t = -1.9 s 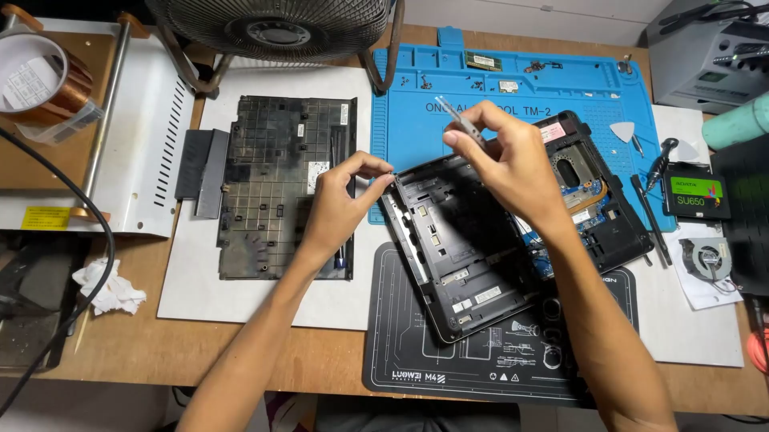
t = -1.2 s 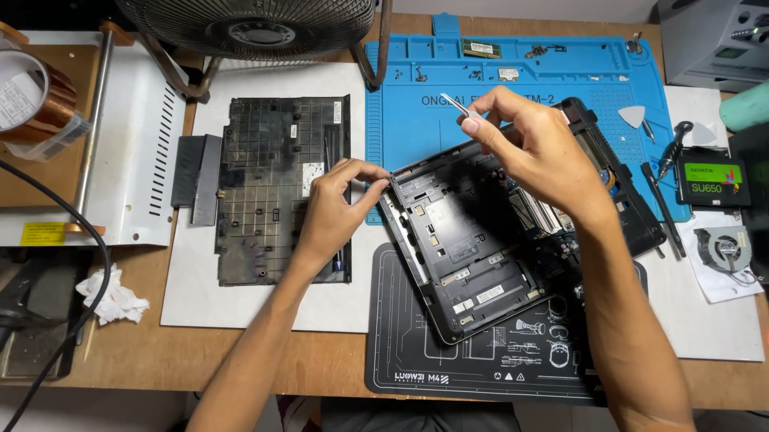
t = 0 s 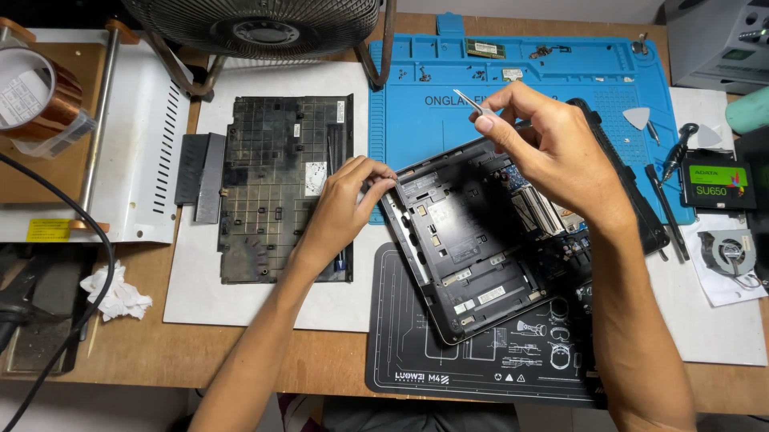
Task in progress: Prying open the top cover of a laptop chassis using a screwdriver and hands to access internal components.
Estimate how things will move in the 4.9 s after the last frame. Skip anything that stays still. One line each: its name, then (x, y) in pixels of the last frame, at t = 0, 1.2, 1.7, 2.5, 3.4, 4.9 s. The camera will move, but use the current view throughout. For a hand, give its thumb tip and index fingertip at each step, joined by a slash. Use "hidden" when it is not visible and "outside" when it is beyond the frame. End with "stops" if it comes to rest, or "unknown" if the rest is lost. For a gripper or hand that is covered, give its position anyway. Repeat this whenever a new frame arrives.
metal tweezers: (476, 107) (463, 127) (438, 144) (407, 170) (396, 182) (394, 179)
right hand: (480, 122)/(482, 127) (469, 137)/(467, 147) (449, 156)/(443, 154) (415, 186)/(407, 167) (409, 195)/(401, 186) (401, 192)/(398, 189)

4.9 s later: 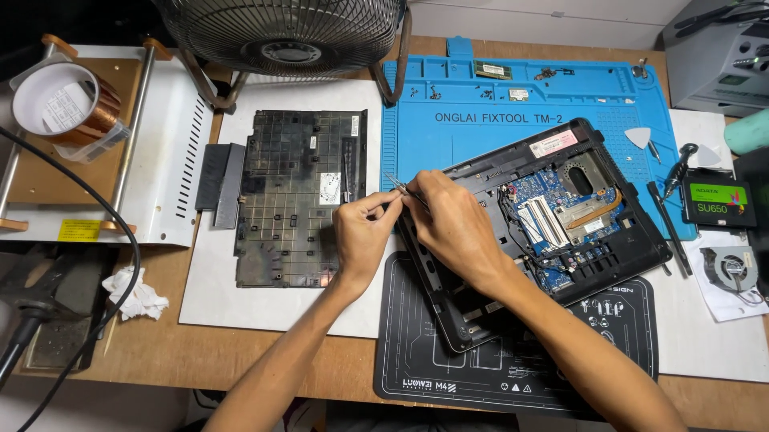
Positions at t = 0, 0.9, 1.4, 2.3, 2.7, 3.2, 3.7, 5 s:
left hand: (397, 200)/(403, 195) (398, 200)/(402, 193) (397, 200)/(402, 193) (401, 191)/(407, 186) (409, 190)/(408, 189) (402, 197)/(400, 191) stops
right hand: (412, 202)/(409, 199) (413, 195)/(413, 192) (411, 198)/(409, 198) (410, 197)/(409, 198) (421, 191)/(417, 195) (421, 189)/(419, 190) (417, 193)/(419, 187) (416, 196)/(417, 186)

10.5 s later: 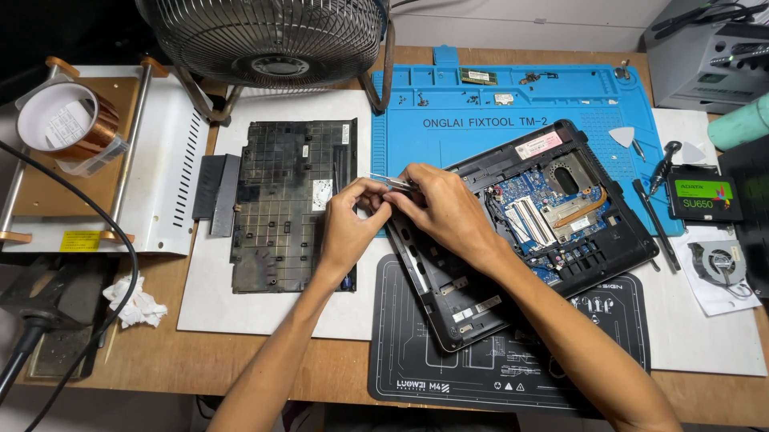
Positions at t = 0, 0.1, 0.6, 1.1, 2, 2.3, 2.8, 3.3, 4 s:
metal tweezers: (393, 182) (393, 184) (391, 185) (391, 185) (398, 178) (452, 141) (617, 101) (625, 101) (561, 115)
left hand: (386, 202)/(390, 193) (389, 203)/(391, 193) (386, 202)/(389, 194) (387, 202)/(389, 194) (391, 198)/(392, 191) (391, 194)/(392, 190) (429, 167)/(428, 169) (470, 99)/(473, 99) (443, 128)/(448, 119)
right hand: (399, 197)/(402, 191) (400, 195)/(400, 190) (399, 199)/(398, 192) (400, 197)/(398, 190) (406, 190)/(406, 183) (457, 164)/(455, 155) (594, 117)/(603, 127) (610, 116)/(620, 127) (551, 131)/(561, 141)

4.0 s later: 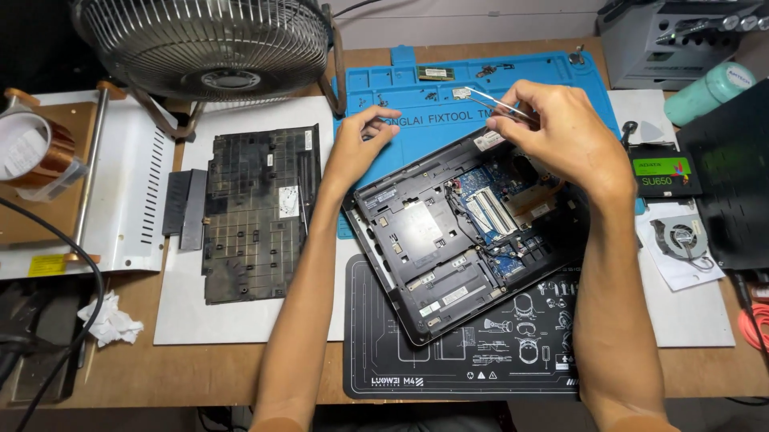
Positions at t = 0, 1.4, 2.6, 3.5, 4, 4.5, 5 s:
metal tweezers: (501, 106) (463, 119) (638, 101) (503, 95) (462, 115) (468, 116) (479, 117)
left hand: (397, 127)/(402, 118) (463, 154)/(456, 136) (466, 151)/(470, 147) (455, 148)/(455, 144) (461, 153)/(457, 148) (460, 143)/(460, 139) (456, 137)/(461, 128)
right hand: (493, 122)/(505, 131) (463, 132)/(476, 136) (641, 117)/(639, 118) (490, 117)/(500, 123) (463, 135)/(466, 138) (469, 134)/(476, 140) (480, 138)/(483, 137)

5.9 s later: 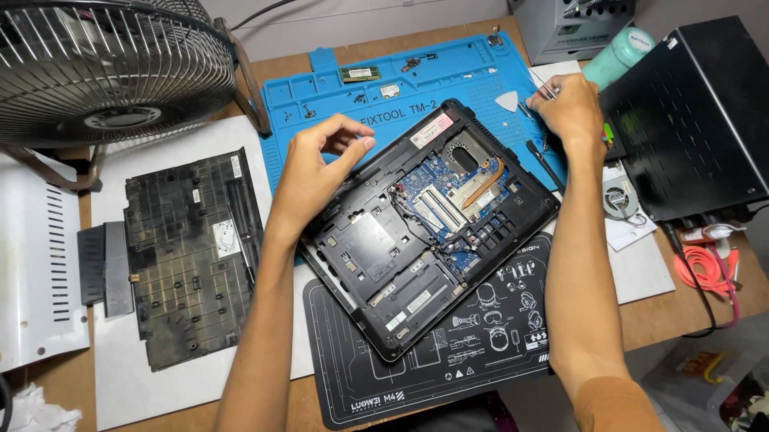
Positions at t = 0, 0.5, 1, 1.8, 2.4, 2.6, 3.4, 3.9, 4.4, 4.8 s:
metal tweezers: (543, 86) (518, 67) (486, 86) (477, 82) (477, 82) (477, 82) (477, 82) hidden hidden hidden
black laptop with exposed motherboard: (425, 228) (425, 228) (425, 228) (425, 228) (425, 228) (431, 223) (431, 226) (419, 215) (410, 219) (408, 219)
left hand: (371, 140)/(376, 139) (370, 139)/(374, 140) (360, 152)/(358, 143) (360, 172)/(363, 170) (366, 171)/(363, 167) (365, 170)/(362, 167) (371, 164)/(365, 175) (362, 143)/(361, 165) (353, 135)/(330, 165) (353, 136)/(324, 164)
right hand: (531, 100)/(538, 105) (531, 84)/(519, 74) (494, 105)/(496, 98) (467, 108)/(469, 103) (470, 134)/(475, 113) (468, 131)/(475, 110) (471, 141)/(490, 132) (449, 106)/(468, 90) (450, 98)/(453, 80) (565, 146)/(605, 104)

